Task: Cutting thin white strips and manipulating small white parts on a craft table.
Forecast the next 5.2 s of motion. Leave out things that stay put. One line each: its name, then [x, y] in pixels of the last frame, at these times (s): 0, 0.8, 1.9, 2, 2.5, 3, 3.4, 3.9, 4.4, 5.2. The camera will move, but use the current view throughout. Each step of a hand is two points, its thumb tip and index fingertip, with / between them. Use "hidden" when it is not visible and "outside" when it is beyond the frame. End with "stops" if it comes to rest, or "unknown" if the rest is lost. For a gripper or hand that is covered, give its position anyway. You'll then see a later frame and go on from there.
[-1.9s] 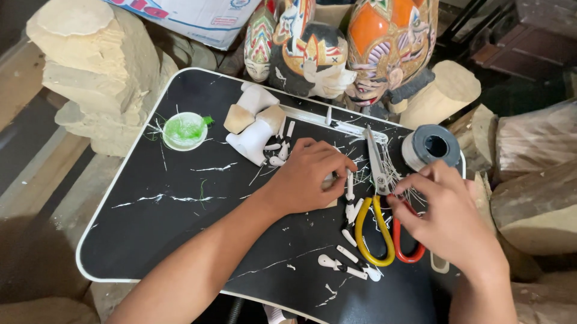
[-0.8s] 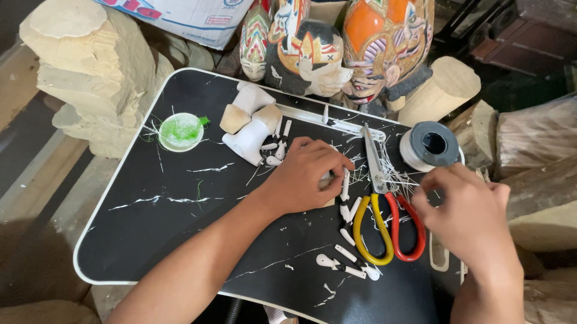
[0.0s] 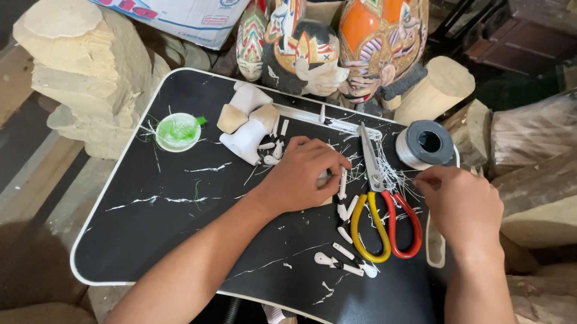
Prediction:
jointed white puppet arm: [343, 196] [343, 196] [346, 189] [347, 188] [349, 188] [348, 187] [349, 187] [349, 186] [349, 186] [344, 180]
short white string: hidden hidden [368, 169] [368, 169] [369, 166] [371, 168] [377, 166] [396, 154] [386, 165] [350, 159]
left hand: [334, 175]/[332, 178] [335, 177]/[332, 178] [334, 168]/[333, 169] [333, 166]/[333, 168] [333, 163]/[336, 163] [333, 165]/[335, 164] [333, 165]/[331, 168] [332, 164]/[329, 167] [334, 163]/[330, 168] [331, 158]/[331, 156]
right hand: [421, 184]/[418, 185] [364, 197]/[367, 162] [371, 177]/[365, 170] [371, 177]/[365, 167] [376, 170]/[361, 155] [377, 175]/[375, 170] [382, 172]/[375, 165] [409, 154]/[398, 137] [408, 167]/[386, 163] [348, 181]/[354, 147]

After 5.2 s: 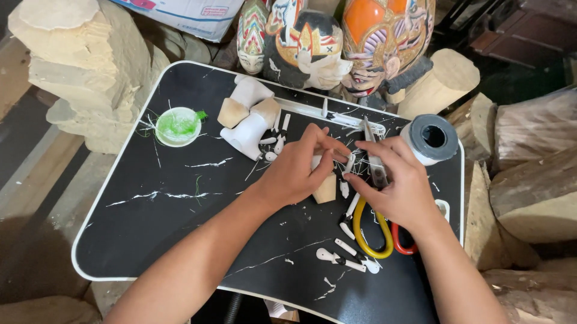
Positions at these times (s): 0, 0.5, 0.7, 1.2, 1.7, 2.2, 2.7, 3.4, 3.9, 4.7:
jointed white puppet arm: [345, 176] [352, 175] [355, 176] [359, 174] [361, 164] stops
left hand: [332, 154]/[332, 152] [338, 157]/[337, 153] [328, 153]/[324, 150] [334, 153]/[333, 152] [319, 142]/[320, 142] [317, 137]/[316, 137] [313, 134]/[312, 134] [303, 132]/[300, 134] [303, 132]/[300, 132] [337, 157]/[345, 140]
right hand: [349, 177]/[356, 142] [347, 167]/[348, 146] [348, 163]/[348, 145] [352, 160]/[350, 150] [353, 160]/[353, 151] [354, 159]/[356, 147] [356, 159]/[356, 149] [361, 157]/[362, 149] [366, 156]/[367, 148] [365, 158]/[365, 152]

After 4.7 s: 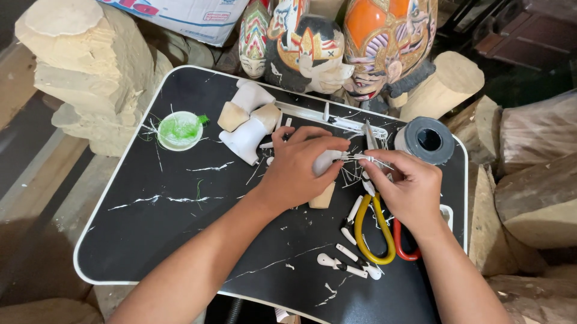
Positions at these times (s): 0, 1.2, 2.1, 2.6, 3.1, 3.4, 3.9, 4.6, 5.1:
jointed white puppet arm: [365, 165] [364, 165] [364, 164] [366, 164] [366, 165] [366, 165] [367, 166] [366, 168] [361, 189]
short white string: [358, 157] [361, 158] [361, 158] [364, 159] [365, 160] [365, 160] [364, 161] [364, 162] [362, 170]
left hand: [338, 161]/[346, 145] [338, 161]/[354, 146] [346, 163]/[349, 154] [282, 127]/[292, 145] [349, 166]/[355, 140] [349, 166]/[355, 159] [348, 167]/[347, 165] [347, 164]/[348, 156] [341, 169]/[353, 167]
right hand: [366, 163]/[366, 156] [366, 164]/[366, 158] [366, 162]/[365, 157] [367, 162]/[365, 156] [365, 163]/[365, 158] [365, 163]/[363, 157] [366, 164]/[366, 158] [364, 165]/[365, 156] [359, 174]/[362, 167]

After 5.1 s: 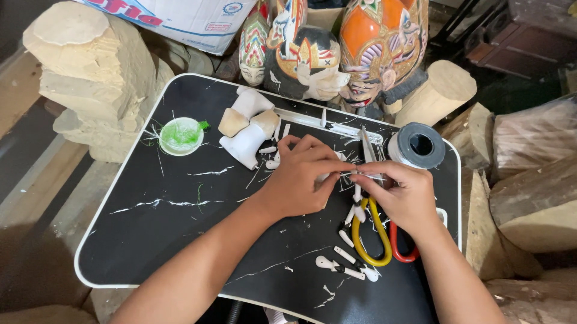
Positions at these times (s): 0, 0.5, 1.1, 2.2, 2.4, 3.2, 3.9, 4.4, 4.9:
jointed white puppet arm: [358, 192] [354, 204] [354, 203] [359, 202] stops
short white string: [358, 174] [355, 184] [358, 187] [361, 182] [361, 180] [354, 181] [350, 185] [353, 184] [358, 182]
left hand: [338, 173]/[350, 170] [334, 183]/[342, 188] [333, 181]/[341, 187] [336, 182]/[347, 179] [348, 181]/[359, 170] [355, 190]/[360, 159] [350, 186]/[356, 173] [350, 183]/[347, 183] [351, 182]/[350, 183]
right hand: [355, 177]/[358, 171] [359, 190]/[351, 181] [363, 193]/[357, 186] [363, 191]/[358, 182] [366, 188]/[357, 178] [355, 183]/[357, 183] [352, 187]/[353, 186] [353, 185]/[353, 186] [364, 181]/[364, 178]

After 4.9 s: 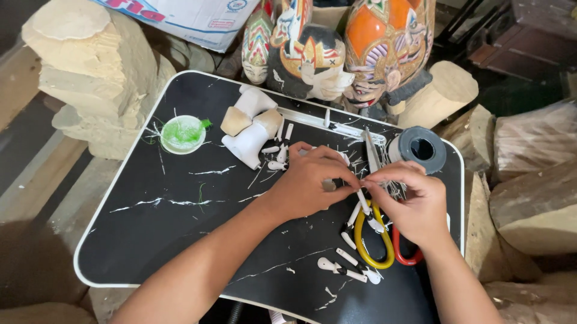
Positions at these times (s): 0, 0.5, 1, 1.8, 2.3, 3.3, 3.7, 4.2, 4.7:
jointed white puppet arm: [364, 203] [363, 192] [365, 198] [365, 201] [364, 202] [364, 193] [363, 190] [362, 177] [363, 175]
left hand: [355, 183]/[354, 185] [352, 180]/[353, 186] [348, 179]/[345, 188] [348, 178]/[344, 187] [347, 177]/[341, 192] [349, 175]/[351, 182] [350, 178]/[352, 178] stops
right hand: [368, 183]/[368, 180] [357, 189]/[357, 190] [361, 183]/[361, 182] [359, 182]/[358, 182] [359, 182]/[360, 184] [348, 191]/[349, 195] [351, 190]/[352, 194] [359, 181]/[359, 179] [359, 179]/[358, 172]

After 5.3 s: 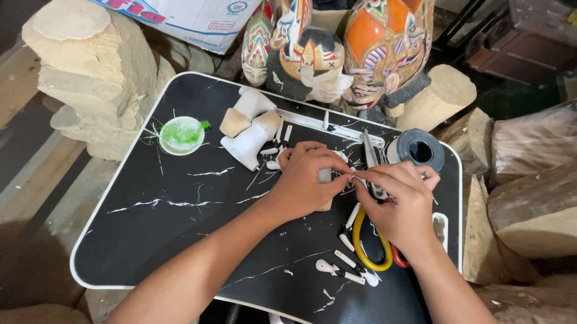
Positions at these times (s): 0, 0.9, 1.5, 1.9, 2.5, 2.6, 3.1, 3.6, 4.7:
jointed white puppet arm: [363, 181] [364, 187] [366, 199] stops
right hand: [359, 178]/[357, 177] [361, 178]/[358, 175] [361, 176]/[358, 174] [363, 179]/[364, 174] [362, 187]/[364, 162] [358, 188]/[358, 167] [357, 184]/[358, 178] [363, 181]/[366, 175] [361, 180]/[362, 174]

